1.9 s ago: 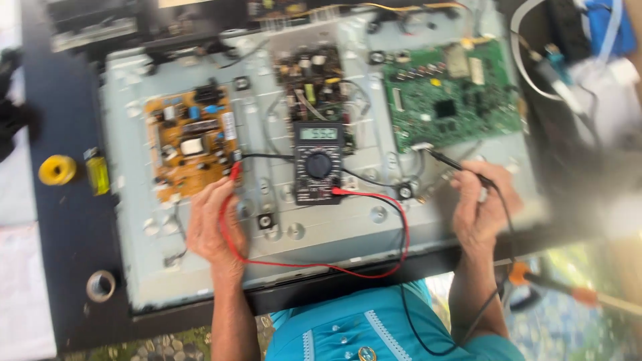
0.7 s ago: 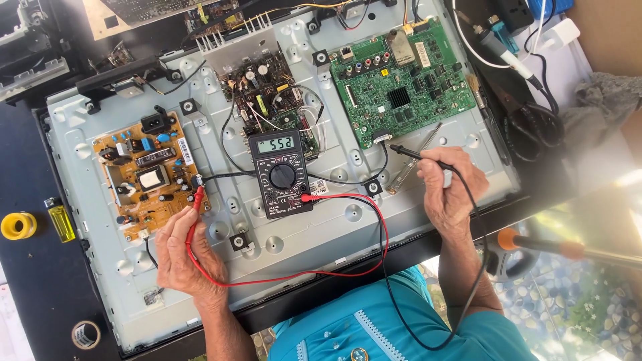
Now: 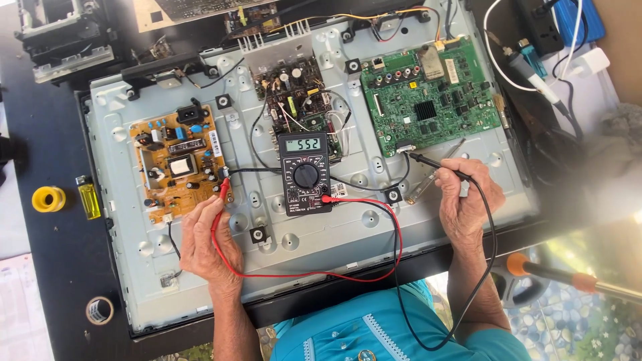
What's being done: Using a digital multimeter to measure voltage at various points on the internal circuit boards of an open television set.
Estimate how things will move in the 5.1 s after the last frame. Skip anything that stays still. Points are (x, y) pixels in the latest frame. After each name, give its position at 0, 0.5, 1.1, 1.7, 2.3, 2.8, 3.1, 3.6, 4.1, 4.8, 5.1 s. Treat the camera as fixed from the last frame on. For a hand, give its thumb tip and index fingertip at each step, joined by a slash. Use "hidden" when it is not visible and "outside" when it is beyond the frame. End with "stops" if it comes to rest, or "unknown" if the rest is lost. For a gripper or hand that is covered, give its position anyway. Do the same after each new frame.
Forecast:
black test probe: (433, 163) (435, 164) (435, 164) (434, 163) (436, 160) (442, 154) (444, 154) (441, 151) (434, 160) stops
right hand: (443, 167)/(447, 164) (446, 167)/(450, 165) (447, 167)/(449, 165) (445, 166)/(447, 163) (456, 165)/(452, 161) (467, 161)/(460, 166) (467, 162)/(462, 157) (463, 156)/(462, 155) (453, 163)/(450, 159) (464, 159)/(455, 164) (463, 161)/(457, 156)

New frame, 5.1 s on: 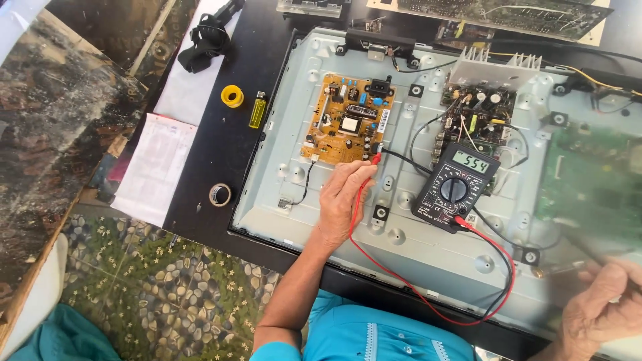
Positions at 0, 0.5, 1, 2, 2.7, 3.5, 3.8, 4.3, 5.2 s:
red test probe: (375, 160) (374, 160) (376, 158) (375, 160) (375, 159) (391, 160) (388, 159) (388, 158) (383, 160)
black test probe: (587, 251) (593, 257) (595, 255) (596, 252) (601, 258) (616, 269) (617, 258) (608, 255) (598, 251)
right hand: (624, 269)/(613, 260) (626, 275)/(614, 263) (627, 272)/(616, 263) (604, 259)/(611, 257) (597, 279)/(583, 290) (634, 279)/(641, 276) (628, 268)/(630, 261) (615, 266)/(618, 260) (619, 262)/(624, 258)

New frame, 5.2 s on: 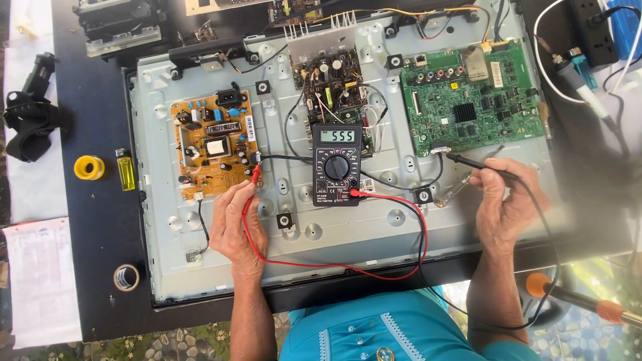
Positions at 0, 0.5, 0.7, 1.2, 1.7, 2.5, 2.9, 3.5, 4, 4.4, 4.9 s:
black test probe: (473, 164) (469, 164) (470, 164) (473, 158) (479, 156) (472, 155) (474, 160) (474, 158) (475, 159) (473, 160) (502, 204)
right hand: (490, 167)/(493, 161) (489, 167)/(490, 164) (490, 166)/(489, 166) (499, 169)/(486, 170) (501, 163)/(499, 157) (500, 163)/(500, 157) (499, 167)/(500, 163) (495, 167)/(486, 169) (504, 166)/(484, 174) (491, 165)/(498, 162) unknown

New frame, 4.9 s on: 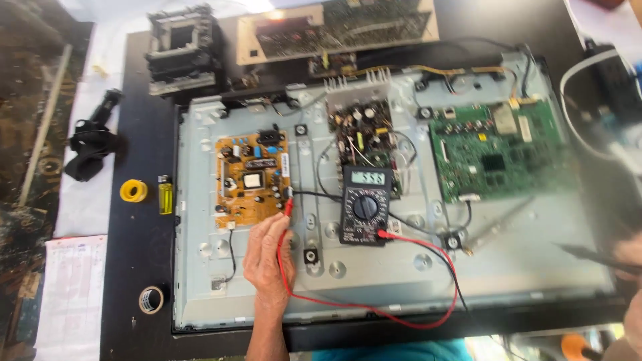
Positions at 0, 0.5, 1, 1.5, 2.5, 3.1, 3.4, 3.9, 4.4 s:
black test probe: (532, 262) (564, 310) (518, 222) (516, 232) (514, 292) (570, 231) (579, 221) (558, 216) (513, 213)

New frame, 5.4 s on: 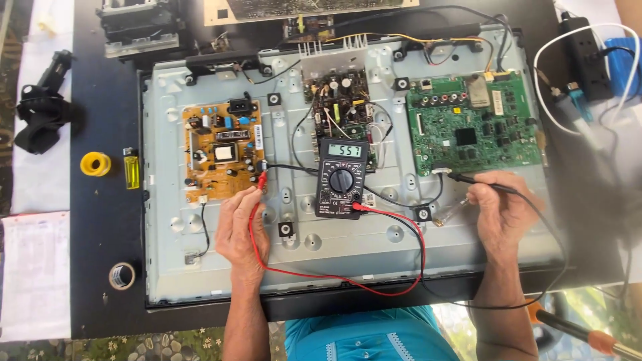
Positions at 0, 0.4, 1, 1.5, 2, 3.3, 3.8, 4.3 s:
right hand: (484, 181)/(481, 179) (495, 186)/(484, 182) (497, 185)/(486, 181) (491, 185)/(483, 180) (488, 183)/(480, 179) (485, 182)/(477, 180) (484, 182)/(476, 180) (490, 185)/(480, 183)

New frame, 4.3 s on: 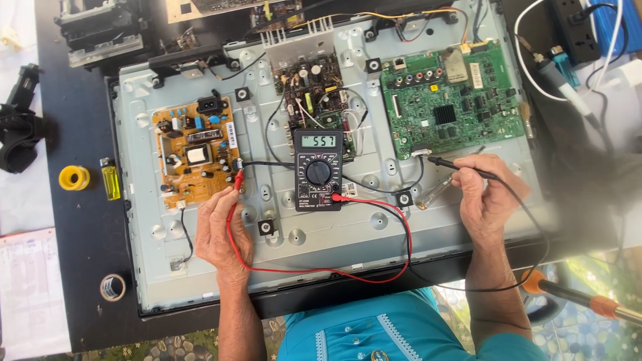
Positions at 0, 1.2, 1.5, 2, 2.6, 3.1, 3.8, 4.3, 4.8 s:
black digital multimeter: (318, 170) (318, 170) (318, 170) (318, 170) (323, 166) (298, 199) (293, 253) (303, 228) (294, 208)
red test probe: (238, 182) (503, 179) (513, 118) (554, 129) (518, 182) (564, 183) (379, 231) (357, 201) (358, 210)
black test probe: (452, 166) (516, 171) (523, 88) (576, 103) (533, 157) (476, 169) (361, 195) (337, 161) (337, 157)
left hand: (238, 205)/(235, 193) (347, 263)/(346, 279) (260, 249)/(248, 236) (249, 195)/(238, 176) (353, 180)/(309, 134) (326, 220)/(260, 162) (308, 258)/(255, 237) (319, 255)/(276, 245) (295, 228)/(281, 237)
right hand: (469, 164)/(460, 163) (494, 194)/(491, 188) (521, 108)/(505, 101) (548, 135)/(573, 150) (526, 198)/(553, 203) (534, 194)/(562, 223) (359, 226)/(333, 219) (329, 210)/(332, 192) (333, 206)/(325, 187)

